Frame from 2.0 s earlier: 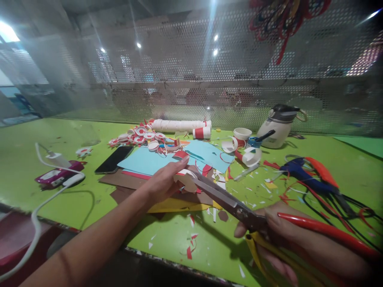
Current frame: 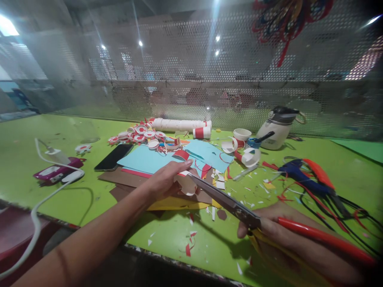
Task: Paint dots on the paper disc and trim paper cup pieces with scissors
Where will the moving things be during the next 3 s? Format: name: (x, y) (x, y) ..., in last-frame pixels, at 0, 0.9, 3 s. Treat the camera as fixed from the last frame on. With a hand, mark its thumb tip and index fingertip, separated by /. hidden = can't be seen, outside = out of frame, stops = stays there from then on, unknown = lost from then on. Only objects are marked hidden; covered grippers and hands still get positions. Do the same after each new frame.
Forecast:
red and white paper cup base: (187, 182) (186, 173) (188, 161)
left hand: (194, 160)/(198, 187) (187, 162)/(196, 173) (182, 155)/(196, 157)
right hand: (261, 218)/(244, 236) (258, 218)/(235, 224) unknown

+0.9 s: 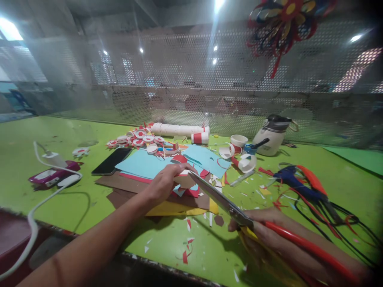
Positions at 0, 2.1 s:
red and white paper cup base: (185, 179) (187, 166)
left hand: (186, 167)/(194, 178) (181, 160)/(195, 162)

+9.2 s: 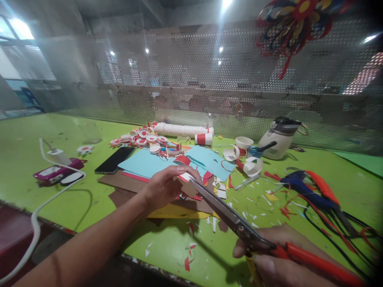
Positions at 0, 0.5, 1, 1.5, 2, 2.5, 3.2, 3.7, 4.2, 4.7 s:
large scissors with red and yellow handles: hidden hidden (248, 245) (249, 214) (245, 217) (243, 222) (240, 220) (239, 217) stops
red and white paper cup base: (189, 183) (188, 182) (190, 175) (196, 171) (197, 169) (196, 162) (190, 159) (194, 165) stops
left hand: (186, 169)/(200, 185) (186, 168)/(198, 182) (189, 163)/(201, 175) (189, 173)/(203, 161) (198, 184)/(204, 162) (199, 176)/(198, 154) (199, 172)/(194, 152) (200, 178)/(198, 156) stops

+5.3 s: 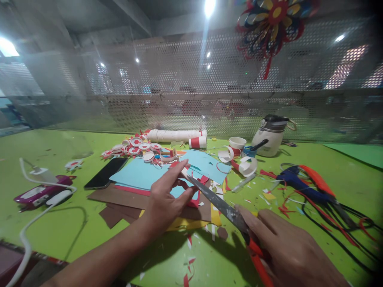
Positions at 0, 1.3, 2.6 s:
right hand: (256, 238)/(236, 209) (255, 237)/(234, 212) (253, 235)/(232, 216)

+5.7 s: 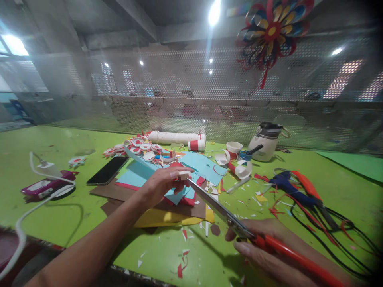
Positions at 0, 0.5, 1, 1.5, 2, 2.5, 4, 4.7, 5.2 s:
large scissors with red and yellow handles: (238, 226) (233, 215) (234, 209) (233, 200) (230, 206) (229, 211) stops
red and white paper cup base: (184, 175) (179, 171) (179, 170) (178, 170) (178, 175) (187, 182) (191, 198) (126, 183) (128, 174)
left hand: (179, 173)/(191, 173) (175, 162)/(191, 171) (176, 161)/(187, 166) (173, 160)/(187, 167) (176, 162)/(188, 171) (187, 183)/(196, 170) (198, 205)/(200, 195) (132, 187)/(135, 179) (133, 178)/(133, 172)
right hand: (241, 242)/(231, 238) (233, 230)/(222, 228) (228, 221)/(221, 219) (236, 207)/(233, 198) (232, 208)/(231, 194) (186, 187)/(189, 187) (213, 182)/(212, 181) (218, 177)/(215, 176) (223, 170)/(222, 170)

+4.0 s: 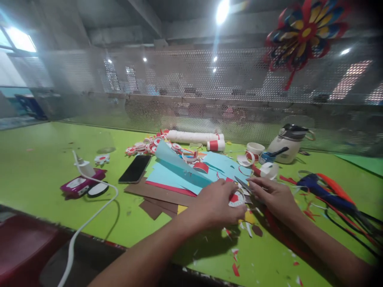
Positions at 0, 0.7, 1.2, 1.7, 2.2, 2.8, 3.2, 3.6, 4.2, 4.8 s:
red and white paper cup base: (237, 199) (160, 183) (157, 173) (155, 179) stops
white paper cup base with red-marked rim: (173, 156) (173, 156) (173, 156) (173, 156) (192, 159) (230, 167) (251, 186) (247, 185) (251, 190) (244, 195)
left hand: (247, 207)/(242, 197) (165, 186)/(163, 178) (161, 178)/(159, 171) (156, 163)/(153, 158) unknown
right hand: (251, 183)/(246, 182) (257, 179)/(250, 178) (257, 172)/(254, 172) (258, 175)/(252, 176) (262, 176)/(253, 177) (261, 178)/(250, 180) (264, 189)/(255, 199) (256, 192)/(252, 196) (256, 199)/(246, 205) (248, 197)/(246, 205)

